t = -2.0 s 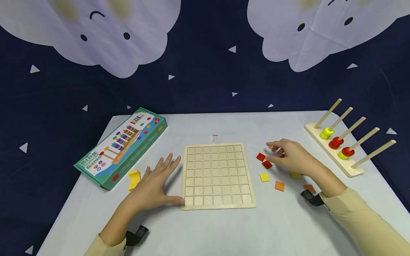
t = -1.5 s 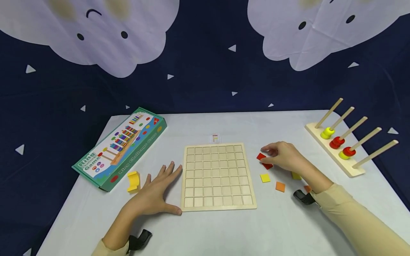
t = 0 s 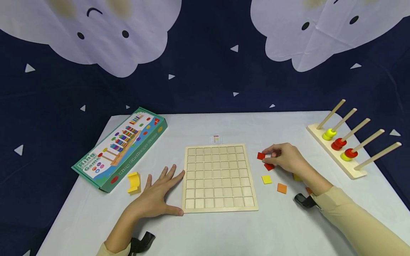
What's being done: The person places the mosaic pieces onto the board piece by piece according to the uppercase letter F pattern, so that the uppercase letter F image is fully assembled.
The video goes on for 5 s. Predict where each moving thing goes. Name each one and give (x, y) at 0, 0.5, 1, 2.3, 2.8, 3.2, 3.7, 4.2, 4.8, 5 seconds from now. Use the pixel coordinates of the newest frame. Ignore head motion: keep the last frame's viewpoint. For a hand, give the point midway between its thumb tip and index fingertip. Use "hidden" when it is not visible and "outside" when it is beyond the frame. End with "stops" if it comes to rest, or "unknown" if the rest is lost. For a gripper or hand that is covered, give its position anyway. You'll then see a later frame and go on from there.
red square mosaic tile: (261, 156) (261, 155) (260, 156) (222, 154) (210, 157) stops
right hand: (264, 158) (264, 158) (264, 159) (226, 156) (212, 158) (210, 159) stops

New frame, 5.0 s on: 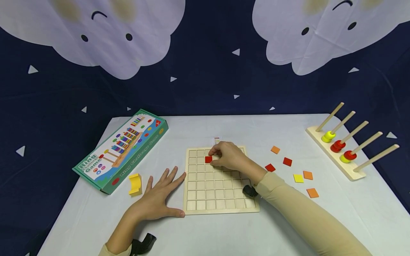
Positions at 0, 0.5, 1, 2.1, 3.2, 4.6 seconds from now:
red square mosaic tile: (270, 168) (270, 168) (270, 168) (270, 168) (265, 166) (228, 156)
right hand: (210, 161) (222, 154) (255, 157) (272, 170) (268, 168) (232, 158)

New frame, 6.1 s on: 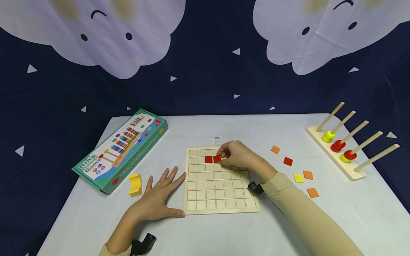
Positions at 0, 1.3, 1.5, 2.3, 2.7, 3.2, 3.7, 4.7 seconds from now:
right hand: (221, 161) (220, 161) (220, 161) (254, 151) (279, 155) (288, 163) (288, 164) (291, 165)

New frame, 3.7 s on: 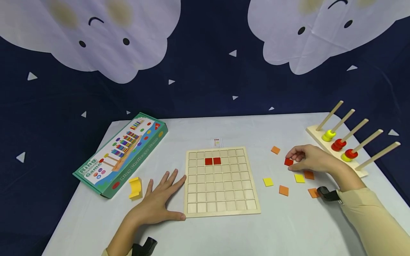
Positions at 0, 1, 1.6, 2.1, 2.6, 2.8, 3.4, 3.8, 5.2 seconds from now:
red square mosaic tile: (289, 162) (288, 162) (288, 161) (281, 159) (267, 157) (260, 156) (244, 156) (235, 158) (226, 160)
right hand: (288, 165) (291, 165) (291, 164) (284, 162) (270, 160) (263, 159) (248, 159) (239, 160) (229, 162)

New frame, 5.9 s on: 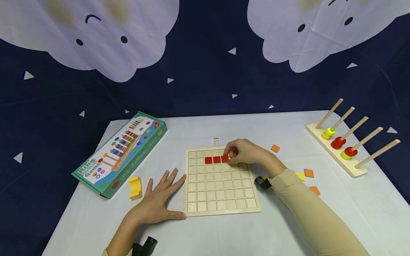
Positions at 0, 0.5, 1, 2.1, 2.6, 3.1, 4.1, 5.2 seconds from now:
right hand: (228, 161) (228, 161) (228, 161) (264, 146) (273, 149) (276, 150) stops

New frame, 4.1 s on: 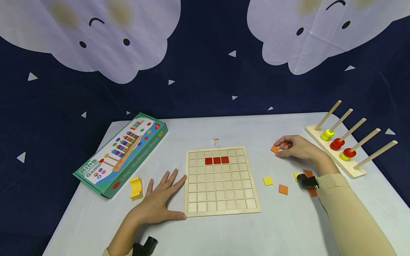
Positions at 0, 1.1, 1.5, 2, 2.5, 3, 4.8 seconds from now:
orange square mosaic tile: (275, 149) (274, 149) (273, 149) (267, 147) (251, 148) (232, 157) (210, 168)
right hand: (276, 151) (277, 150) (276, 151) (271, 149) (254, 151) (238, 158) (214, 170)

